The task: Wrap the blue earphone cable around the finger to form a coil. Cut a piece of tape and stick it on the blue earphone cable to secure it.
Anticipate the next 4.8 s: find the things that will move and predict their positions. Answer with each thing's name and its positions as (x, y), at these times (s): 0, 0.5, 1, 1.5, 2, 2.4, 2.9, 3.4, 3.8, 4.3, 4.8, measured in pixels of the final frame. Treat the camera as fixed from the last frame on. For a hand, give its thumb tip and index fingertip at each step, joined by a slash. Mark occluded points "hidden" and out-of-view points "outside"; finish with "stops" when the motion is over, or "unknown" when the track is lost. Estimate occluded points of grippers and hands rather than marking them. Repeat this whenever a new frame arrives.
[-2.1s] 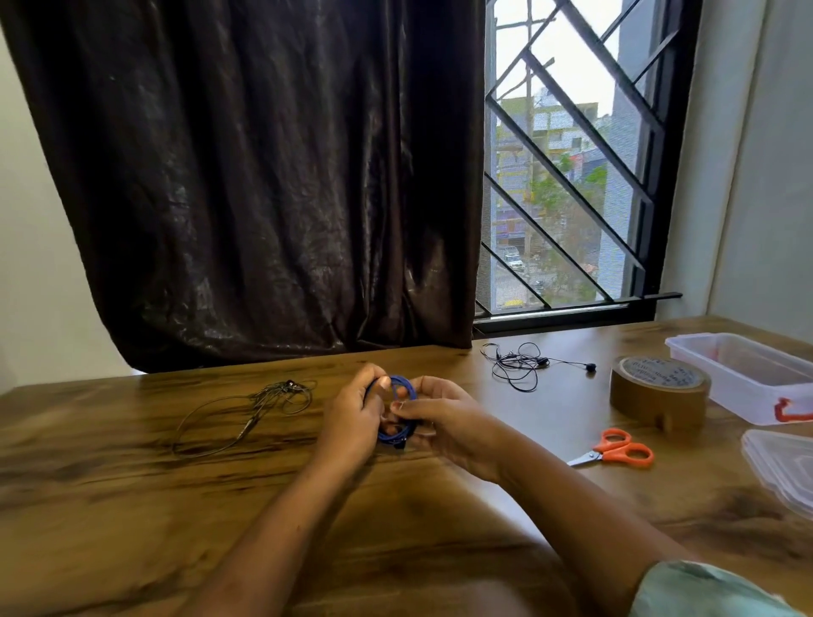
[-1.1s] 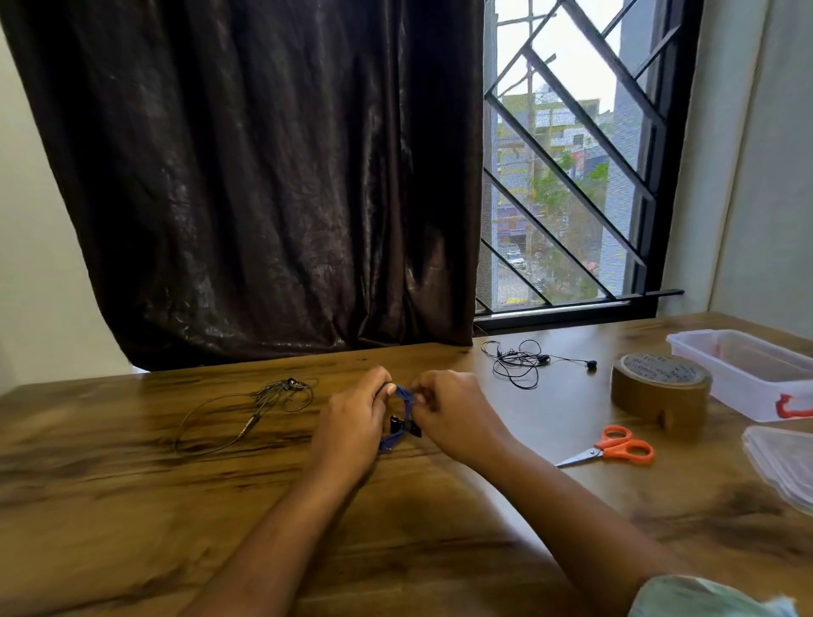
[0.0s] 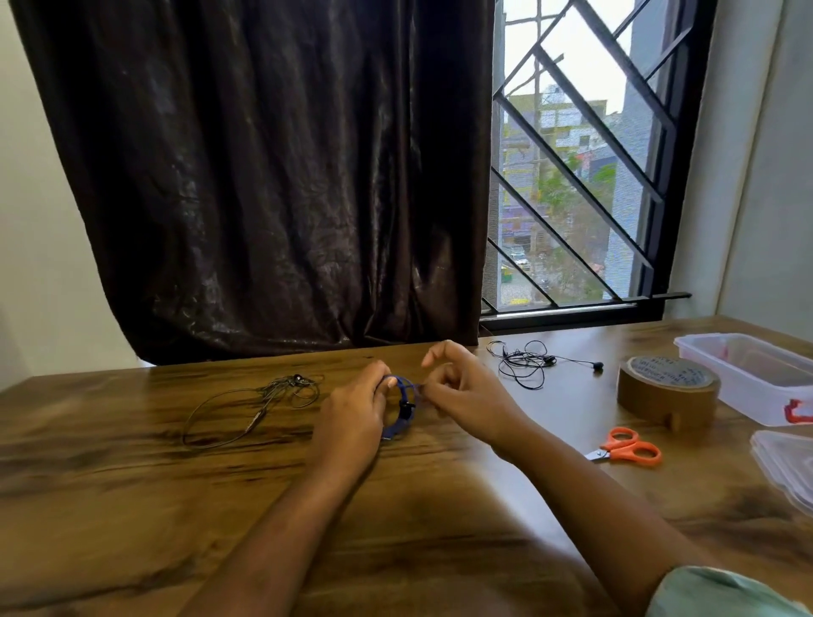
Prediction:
blue earphone cable: (399, 408) (408, 414) (404, 405) (402, 403) (405, 410) (404, 409) (408, 407) (402, 408) (419, 430) (424, 441) (424, 441)
left hand: (393, 375)/(392, 389) (396, 382)/(398, 401) (387, 371)/(403, 383) (381, 364)/(398, 368) (387, 365)/(394, 369) (391, 367)/(405, 375) (387, 367)/(400, 392) (376, 374)/(389, 393) (400, 411)/(405, 414) (395, 400)/(398, 401) (558, 468)/(555, 467)
right hand: (423, 386)/(421, 370) (431, 383)/(419, 386) (434, 380)/(417, 382) (418, 389)/(408, 397) (411, 403)/(399, 410) (413, 402)/(400, 402) (415, 432)/(401, 377) (438, 416)/(414, 406) (436, 427)/(437, 417) (433, 401)/(438, 415) (710, 399)/(693, 364)

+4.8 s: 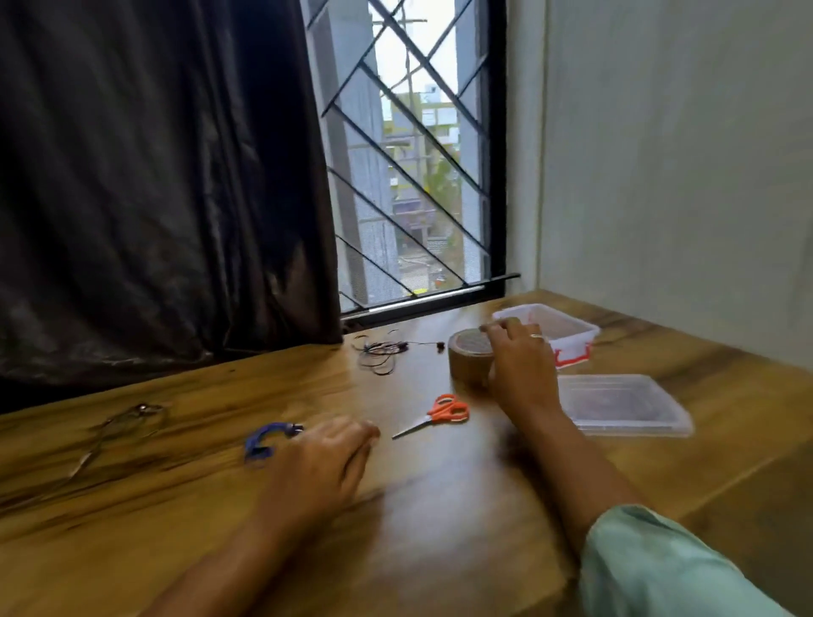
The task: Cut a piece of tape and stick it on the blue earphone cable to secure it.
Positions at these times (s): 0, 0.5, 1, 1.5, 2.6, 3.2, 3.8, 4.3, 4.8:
brown tape roll: (473, 356) (453, 357) (429, 362) (432, 363) (432, 371) (420, 382) stops
orange-handled scissors: (436, 415) (436, 415) (436, 415) (436, 415) (436, 415) (449, 429) (418, 453) (440, 445) (445, 421)
left hand: (372, 438)/(377, 438) (438, 384)/(431, 364) (404, 376)/(407, 376) (404, 391)/(408, 393) (394, 405)/(397, 404) (384, 403)/(385, 400) stops
right hand: (499, 359)/(488, 334) (462, 368)/(453, 354) (431, 367)/(423, 349) (430, 374)/(419, 354) (439, 403)/(420, 357) (464, 433)/(452, 416) (422, 431)/(440, 426) (453, 439)/(457, 424) (457, 425)/(454, 413)

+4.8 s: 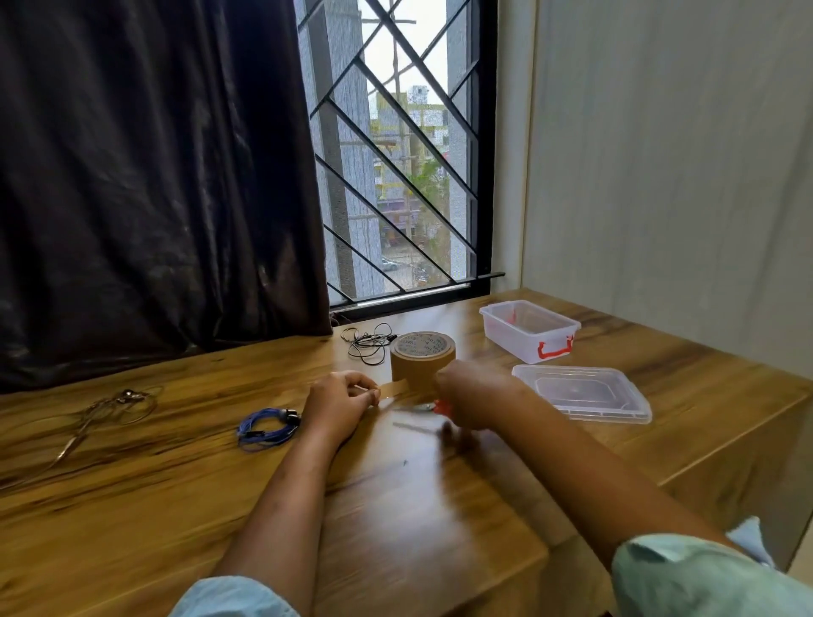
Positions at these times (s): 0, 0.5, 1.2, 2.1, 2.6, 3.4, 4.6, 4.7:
orange-handled scissors: (436, 407) (426, 362) (403, 373) (397, 367) (408, 361) (428, 406) stops
piece of brown tape: (393, 389) (391, 389) (389, 388) (384, 388) (381, 386) (251, 384) (270, 391) (270, 396)
left hand: (378, 392)/(380, 389) (378, 394)/(380, 390) (377, 394)/(380, 392) (377, 391)/(378, 388) (372, 387)/(376, 383) (241, 397)/(245, 385) (264, 406)/(235, 377) (270, 412)/(255, 400)
right hand: (447, 411)/(444, 400) (437, 362)/(420, 345) (387, 334)/(380, 335) (383, 337)/(375, 334) (401, 341)/(399, 335) (394, 384)/(394, 387) (275, 377)/(266, 383) (276, 383)/(265, 392)

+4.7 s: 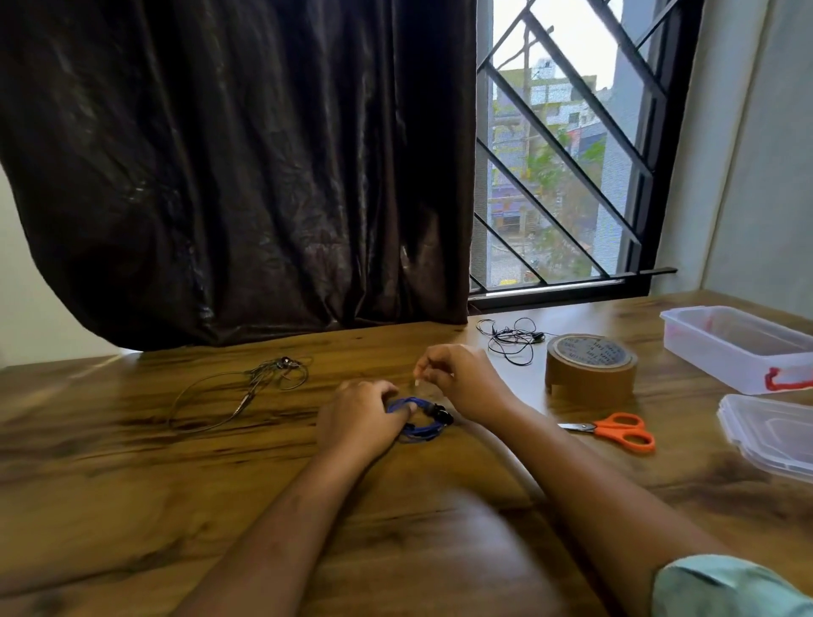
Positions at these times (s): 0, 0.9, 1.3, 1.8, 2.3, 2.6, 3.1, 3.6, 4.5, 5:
blue earphone cable: (420, 420) (419, 426) (418, 417) (418, 414) (413, 409) (412, 404) (417, 406) (421, 405) (422, 407) (414, 402)
piece of brown tape: (418, 385) hidden hidden (414, 387) (411, 385) (409, 381) (412, 377) stops
left hand: (416, 402)/(399, 386) (410, 396)/(422, 404) (412, 407)/(425, 398) (429, 403)/(418, 370) (417, 390)/(416, 380) (418, 390)/(413, 380) (425, 404)/(414, 368) (425, 405)/(422, 367) (431, 405)/(408, 344) (419, 377)/(425, 375)
right hand: (424, 372)/(414, 381) (414, 395)/(402, 395) (421, 395)/(396, 374) (415, 389)/(411, 362) (416, 383)/(409, 366) (417, 375)/(407, 364) (423, 370)/(406, 374) (422, 367)/(408, 358) (421, 368)/(418, 364) (415, 366)/(410, 361)

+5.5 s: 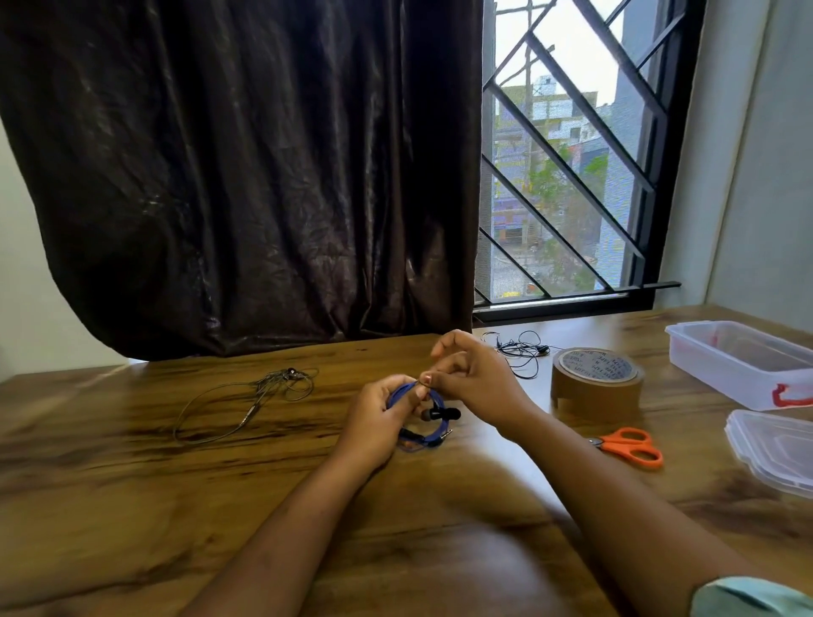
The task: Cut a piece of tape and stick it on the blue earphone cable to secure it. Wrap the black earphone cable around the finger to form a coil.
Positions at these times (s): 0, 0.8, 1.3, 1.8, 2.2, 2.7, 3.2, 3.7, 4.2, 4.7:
blue earphone cable: (420, 415) (426, 411) (429, 397) (424, 384) (432, 385) (421, 372) stops
piece of brown tape: (422, 383) (418, 374) (421, 367) (425, 361) (429, 362) (416, 355) (416, 364) stops
black earphone cable: (521, 351) (521, 351) (521, 351) (521, 351) (521, 351) (521, 351) (521, 351) (505, 351) (437, 423) (430, 429)
left hand: (424, 385)/(432, 393) (413, 374)/(434, 381) (410, 380)/(425, 390) (400, 405)/(399, 377) (404, 413)/(404, 377) (386, 403)/(390, 371) (391, 404)/(395, 373) (401, 401)/(405, 371) (435, 428)/(452, 411) (406, 384)/(414, 383)
right hand: (421, 377)/(430, 358) (416, 374)/(414, 385) (434, 352)/(427, 361) (438, 392)/(449, 379) (445, 389)/(452, 379) (437, 368)/(442, 361) (491, 369)/(492, 344) (478, 378)/(471, 378) (461, 316)/(429, 334) (469, 340)/(462, 337)

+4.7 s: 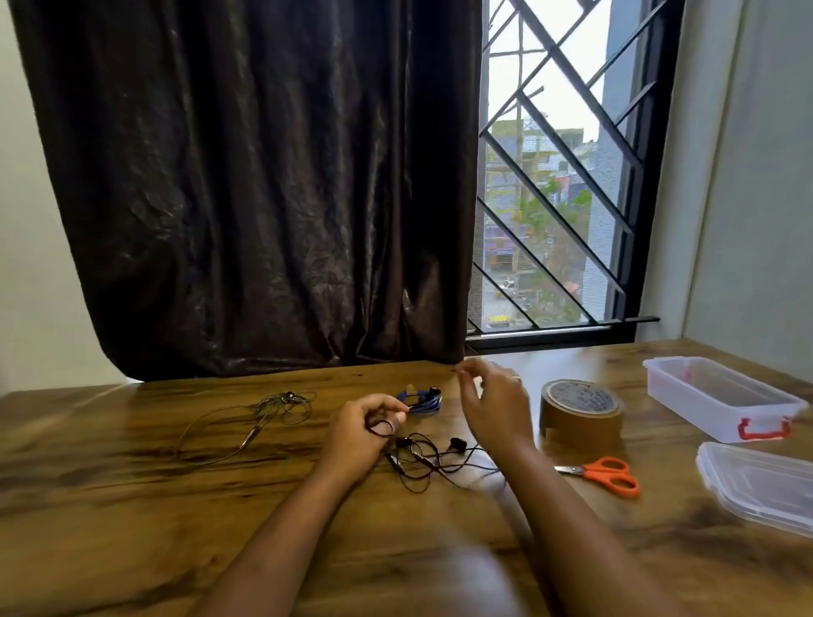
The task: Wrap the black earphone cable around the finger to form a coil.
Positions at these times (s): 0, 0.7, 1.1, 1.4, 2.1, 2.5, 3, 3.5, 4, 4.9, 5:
black earphone cable: (426, 455) (406, 438) (408, 434) (418, 442) (414, 466) (414, 440) (402, 421) (418, 419) (397, 416) (416, 425) (412, 425)
left hand: (403, 411)/(410, 411) (351, 421)/(369, 418) (353, 397)/(381, 384) (394, 443)/(400, 417) (368, 395)/(367, 400) (339, 366)/(345, 366) (290, 380)/(296, 377) (306, 361)/(313, 362) (384, 381)/(385, 379) (344, 374)/(347, 393) (338, 371)/(343, 390)
right hand: (462, 371)/(455, 368) (432, 399)/(425, 400) (509, 353)/(500, 348) (445, 369)/(437, 351) (445, 401)/(444, 369) (430, 381)/(429, 390) (486, 330)/(442, 348) (520, 352)/(514, 353) (403, 403)/(390, 358) (516, 376)/(502, 365) (493, 374)/(478, 371)

